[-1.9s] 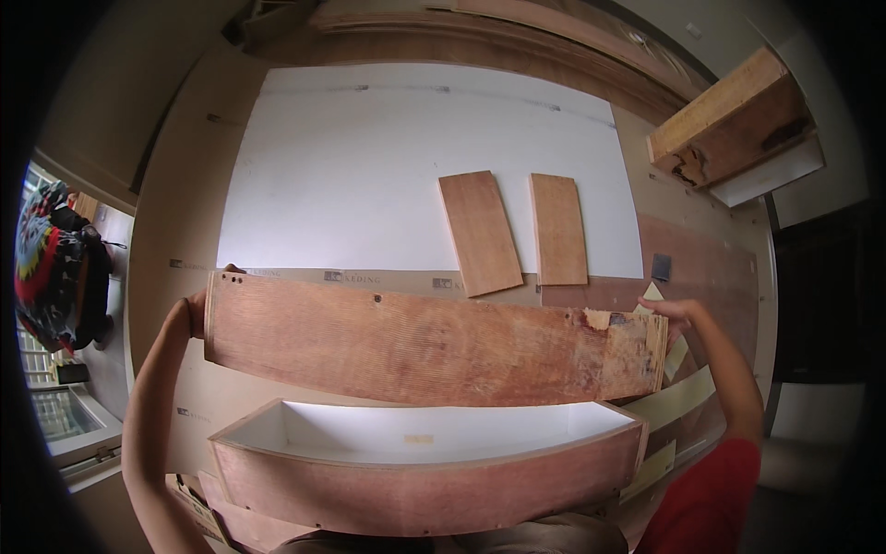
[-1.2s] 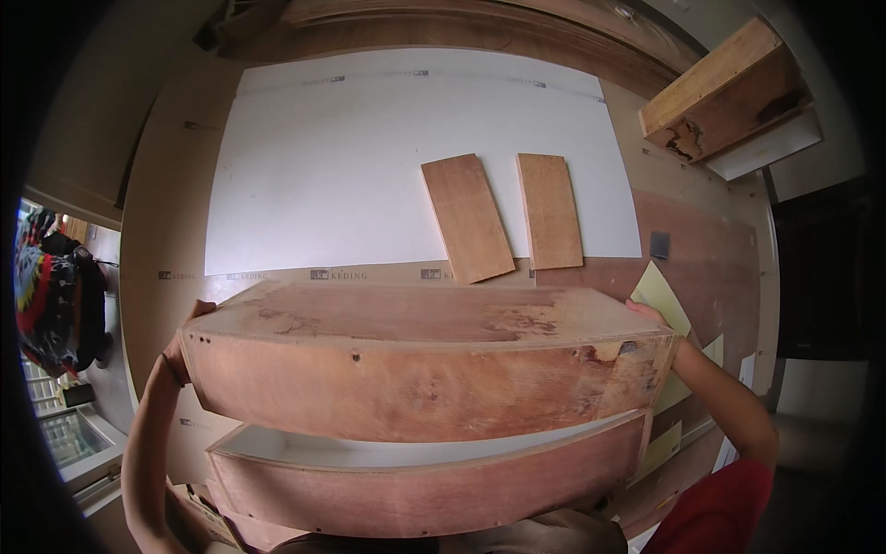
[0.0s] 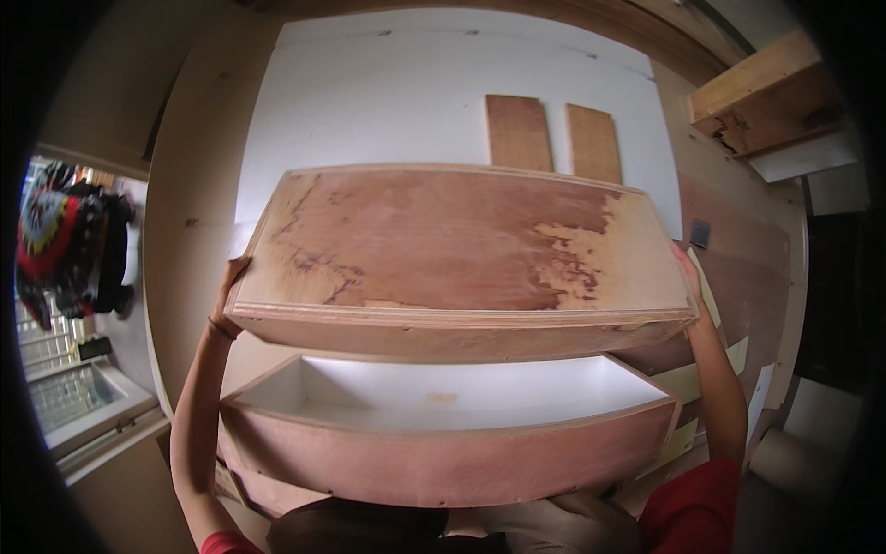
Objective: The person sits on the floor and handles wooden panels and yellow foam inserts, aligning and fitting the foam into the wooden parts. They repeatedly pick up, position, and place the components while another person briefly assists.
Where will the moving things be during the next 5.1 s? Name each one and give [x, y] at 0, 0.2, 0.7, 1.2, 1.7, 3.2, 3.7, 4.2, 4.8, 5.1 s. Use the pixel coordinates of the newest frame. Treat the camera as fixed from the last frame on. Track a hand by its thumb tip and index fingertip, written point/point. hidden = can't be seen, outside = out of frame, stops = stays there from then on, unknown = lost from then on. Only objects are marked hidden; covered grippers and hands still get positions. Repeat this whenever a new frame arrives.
wooden drawer with peeling veneer: [460, 252] [446, 246] [447, 233] [460, 224] [429, 232] [447, 239] stops
wooden drawer with white interior: [450, 432] [450, 432] [450, 432] [450, 432] [450, 432] [458, 404] [441, 433] [441, 433] [458, 361] [431, 397]
left hand: [244, 254]/[269, 258] [249, 250]/[273, 246] [250, 220]/[280, 212] [255, 223]/[283, 225] [227, 251]/[267, 255] [189, 368]/[226, 345] [246, 469]/[280, 456] [252, 449]/[272, 434] [227, 450]/[232, 425] [403, 452]/[399, 420]
right hand: [673, 244]/[649, 241] [676, 250]/[656, 247] [668, 246]/[650, 246] [663, 187]/[663, 189] [545, 142]/[555, 156] [761, 347]/[736, 336] [619, 477]/[591, 475] [682, 428]/[653, 450] [735, 295]/[715, 288] [499, 363]/[525, 333]

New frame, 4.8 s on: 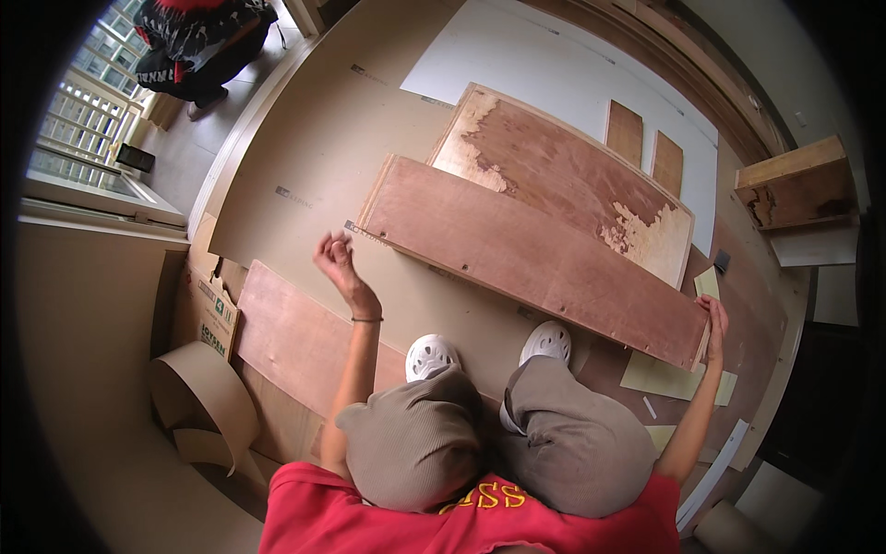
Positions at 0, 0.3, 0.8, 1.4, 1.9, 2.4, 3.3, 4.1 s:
wooden drawer with white interior: [540, 260] [536, 259] [501, 288] [634, 205] [625, 200] [627, 244] [556, 257] [561, 333]
short yellow glued sheet: [659, 439] [659, 439] [659, 439] [659, 439] [659, 439] [659, 439] [659, 439] [608, 424]
left hand: [340, 249]/[346, 236] [485, 303]/[474, 293] [463, 320]/[468, 304] [541, 95]/[530, 107] [590, 38]/[598, 48] [618, 77]/[602, 58] [546, 75]/[547, 69] [340, 194]/[326, 177]
right hand: [715, 300]/[703, 295] [593, 241]/[600, 244] [592, 255]/[617, 289] [664, 77]/[644, 104] [654, 72]/[642, 91] [697, 198]/[708, 188] [618, 344]/[596, 329] [624, 447]/[622, 448]

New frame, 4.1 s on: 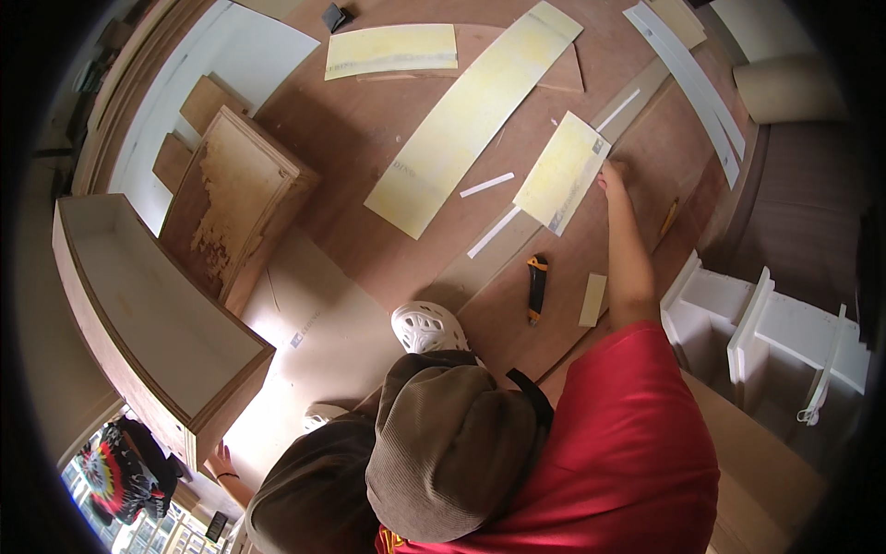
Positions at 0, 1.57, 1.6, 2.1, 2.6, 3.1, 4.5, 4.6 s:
short yellow glued sheet: [562, 172] [427, 252] [425, 265] [385, 382] [359, 401] [350, 402] [281, 314] [285, 314]
left hand: [189, 425]/[186, 424] [314, 368]/[332, 355] [318, 369]/[334, 357] [312, 357]/[327, 347] [293, 390]/[295, 345] [295, 378]/[299, 335] [310, 340]/[329, 284] [305, 347]/[325, 287]
right hand: [608, 158]/[612, 160] [425, 197]/[418, 196] [416, 213]/[410, 211] [347, 323]/[345, 316] [329, 335]/[331, 329] [319, 331]/[331, 313] [223, 364]/[196, 378] [227, 355]/[198, 364]

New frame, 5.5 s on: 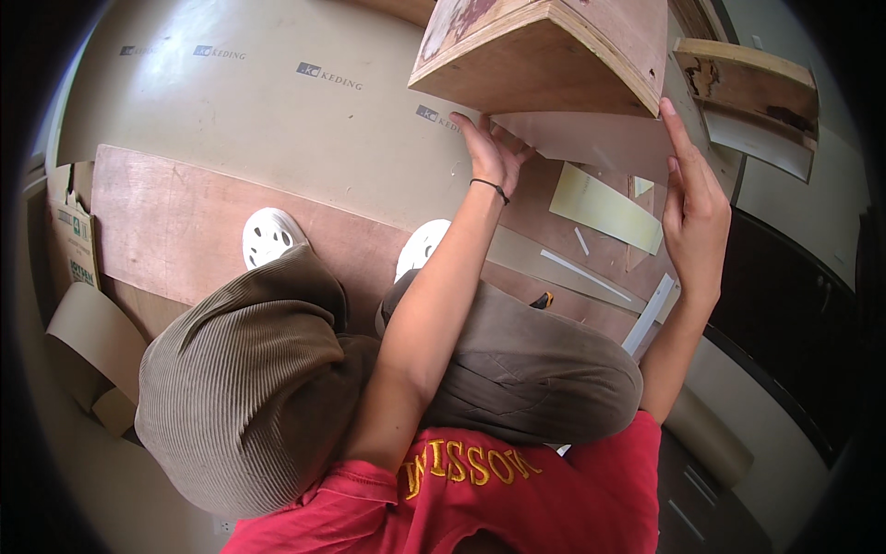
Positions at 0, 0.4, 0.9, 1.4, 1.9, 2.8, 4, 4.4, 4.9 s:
short yellow glued sheet: [588, 140] [588, 141] [587, 140] [587, 141] [547, 180] [480, 188] [484, 175] [461, 186] [488, 172]
right hand: [680, 169]/[662, 109] [681, 167]/[663, 110] [681, 168]/[663, 109] [683, 170]/[664, 109] [631, 235]/[614, 198] [519, 246]/[591, 153] [507, 230]/[660, 101] unknown

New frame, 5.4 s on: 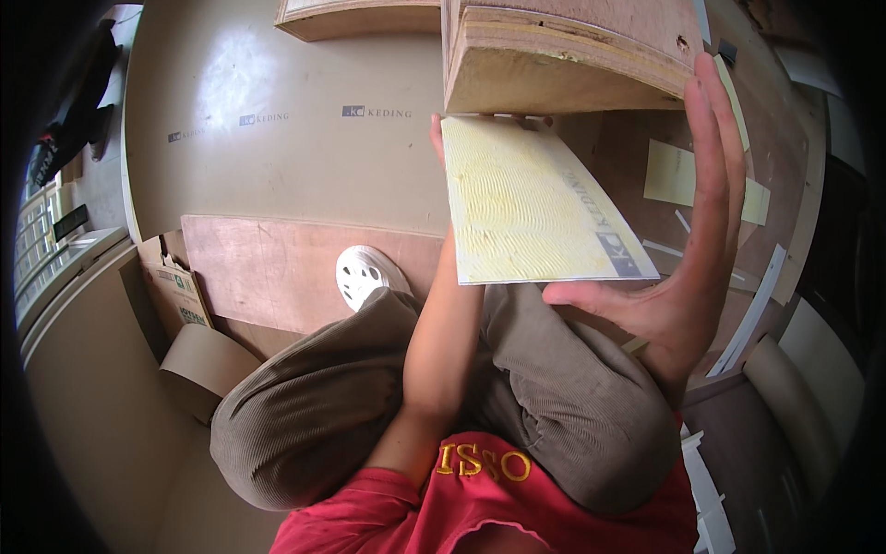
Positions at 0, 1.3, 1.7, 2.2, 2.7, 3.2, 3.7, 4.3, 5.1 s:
short yellow glued sheet: [533, 205] [534, 204] [534, 202] [538, 203] [546, 202] [544, 168] [557, 181] [554, 181] [553, 190]
right hand: [539, 295]/[686, 66] [547, 288]/[692, 61] [546, 284]/[694, 61] [543, 284]/[697, 65] [551, 290]/[689, 76] [558, 297]/[688, 70] [564, 291]/[699, 77] [558, 300]/[701, 74] [561, 301]/[706, 79]

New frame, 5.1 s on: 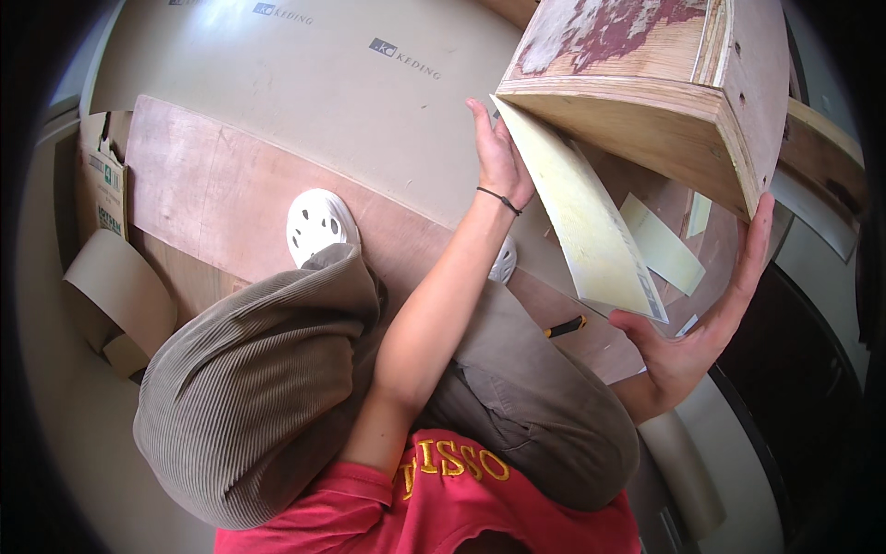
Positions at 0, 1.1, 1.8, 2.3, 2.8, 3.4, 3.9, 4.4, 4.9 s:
short yellow glued sheet: [584, 215] [583, 212] [575, 217] [561, 217] [572, 220] [573, 219] [582, 213] [572, 198] [572, 187]
left hand: [464, 99]/[534, 96] [478, 96]/[535, 95] [474, 99]/[530, 98] [469, 122]/[524, 123] [472, 117]/[524, 116] [470, 104]/[520, 99] [474, 110]/[523, 106] [470, 98]/[522, 101] [462, 95]/[514, 95]
right hand: [593, 320]/[768, 212] [616, 290]/[737, 241] [614, 280]/[724, 258] [627, 264]/[708, 263] [648, 273]/[681, 276] [647, 274]/[681, 271] [671, 262]/[693, 267] [678, 250]/[696, 265] [677, 247]/[701, 250]

